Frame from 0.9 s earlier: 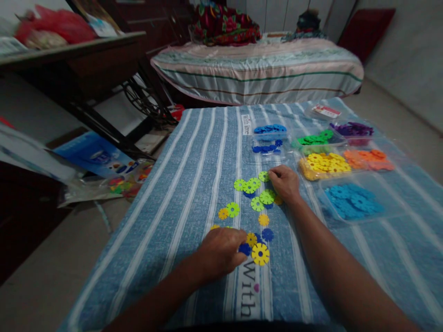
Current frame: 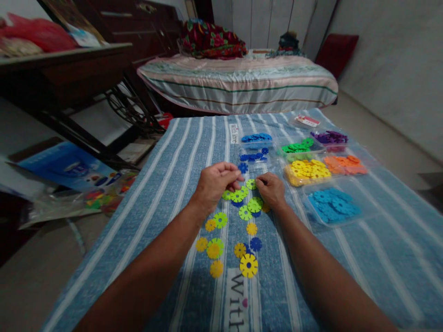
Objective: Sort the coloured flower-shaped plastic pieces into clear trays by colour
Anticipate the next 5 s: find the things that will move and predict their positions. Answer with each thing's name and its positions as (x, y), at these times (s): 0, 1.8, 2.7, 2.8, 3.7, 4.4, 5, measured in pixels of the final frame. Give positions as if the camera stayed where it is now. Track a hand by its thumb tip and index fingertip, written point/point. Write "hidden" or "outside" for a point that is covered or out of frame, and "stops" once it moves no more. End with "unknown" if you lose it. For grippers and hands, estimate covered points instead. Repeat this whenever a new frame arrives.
large yellow flower piece: (248, 266) (248, 266) (248, 266) (248, 266) (248, 266) (251, 266) (252, 254)
left hand: (243, 177)/(238, 178) (284, 176)/(285, 174) (236, 255)/(236, 253) (237, 255)/(236, 254) (274, 190)/(274, 191) (245, 268)/(243, 266) (255, 252)/(247, 253)

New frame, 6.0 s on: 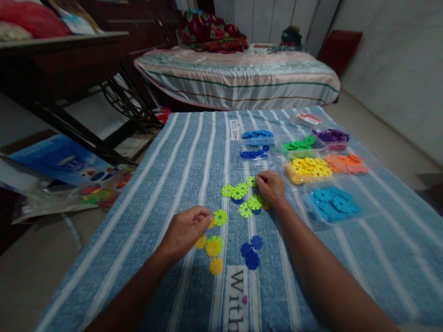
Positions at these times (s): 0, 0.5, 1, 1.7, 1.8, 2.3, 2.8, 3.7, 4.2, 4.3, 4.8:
small yellow flower piece: (216, 266) (216, 268) (237, 226) (245, 213) (245, 211) (241, 200) hidden hidden hidden hidden hidden
lime green flower piece: (217, 244) (218, 245) (241, 231) (245, 224) stops
left hand: (214, 219)/(212, 221) (205, 270)/(207, 244) (235, 230)/(237, 224) (246, 218)/(244, 213) (246, 216)/(243, 216) (240, 203)/(236, 213) (293, 169)/(293, 163) (248, 217)/(247, 213) (246, 215)/(245, 210) (246, 215)/(244, 211) (246, 213)/(247, 207)

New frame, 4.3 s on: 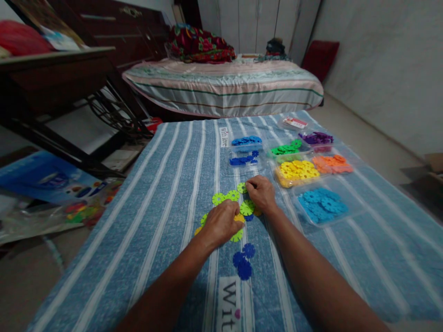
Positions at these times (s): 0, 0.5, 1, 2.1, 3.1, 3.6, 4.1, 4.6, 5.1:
small yellow flower piece: (197, 231) (197, 231) (197, 231) (197, 231) (197, 231) (199, 232) (225, 224) hidden hidden
left hand: (238, 223)/(237, 219) (238, 221)/(240, 215) (239, 217)/(234, 219) (235, 223)/(230, 226) (258, 177)/(256, 174) (203, 235)/(198, 239) (232, 217)/(225, 222) (245, 193)/(245, 196) (230, 209)/(224, 206)

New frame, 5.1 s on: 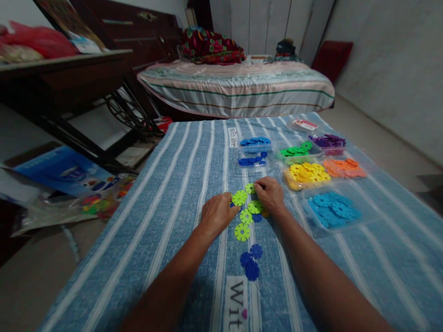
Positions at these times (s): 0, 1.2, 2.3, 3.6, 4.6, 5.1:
small yellow flower piece: (265, 213) (265, 213) (265, 213) (265, 213) (267, 214) (260, 221)
left hand: (238, 207)/(232, 205) (232, 205)/(232, 207) (248, 166)/(241, 164) (256, 209)/(250, 212) (265, 216)/(266, 215) (263, 216)/(258, 217)
right hand: (256, 184)/(253, 188) (256, 183)/(253, 187) (256, 183)/(253, 186) (257, 182)/(254, 185) (261, 176)/(259, 179) (260, 176)/(258, 179)

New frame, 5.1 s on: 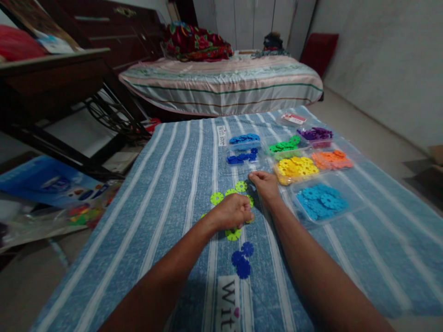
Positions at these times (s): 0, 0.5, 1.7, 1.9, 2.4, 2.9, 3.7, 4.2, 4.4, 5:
dark blue flower piece: (247, 249) (247, 249) (247, 249) (247, 249) (247, 249) (249, 250) (239, 183) hidden hidden hidden
dark blue flower piece: (237, 258) (237, 258) (238, 260) (238, 258) (238, 187) hidden hidden hidden hidden hidden
dark blue flower piece: (243, 270) (243, 270) (243, 270) (243, 270) (243, 270) (243, 270) (243, 270) (243, 270) (245, 271) (242, 259)
left hand: (253, 215)/(248, 217) (263, 180)/(264, 180) (237, 266)/(231, 266) (237, 257)/(231, 261) (237, 189)/(234, 186) (247, 242)/(242, 243) (240, 181)/(237, 181) (242, 235)/(238, 236) (244, 274)/(243, 263) (244, 257)/(238, 260)

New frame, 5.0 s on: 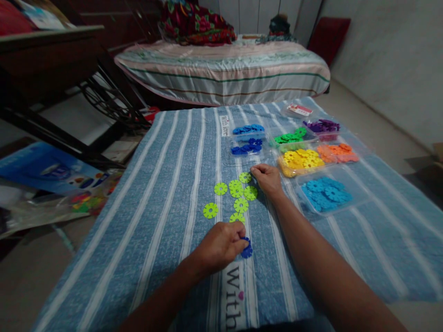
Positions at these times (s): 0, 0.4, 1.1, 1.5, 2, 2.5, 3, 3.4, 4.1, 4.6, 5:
dark blue flower piece: (246, 246) (239, 209) hidden hidden hidden hidden hidden hidden hidden hidden hidden
left hand: (247, 245)/(241, 247) (241, 204)/(237, 206) (244, 255)/(241, 251) (245, 252)/(240, 256) (238, 158)/(234, 154) (223, 193)/(219, 184) (242, 193)/(241, 183) (226, 150)/(219, 147) (225, 136)/(223, 136) (226, 140)/(225, 139) (224, 143)/(224, 144)

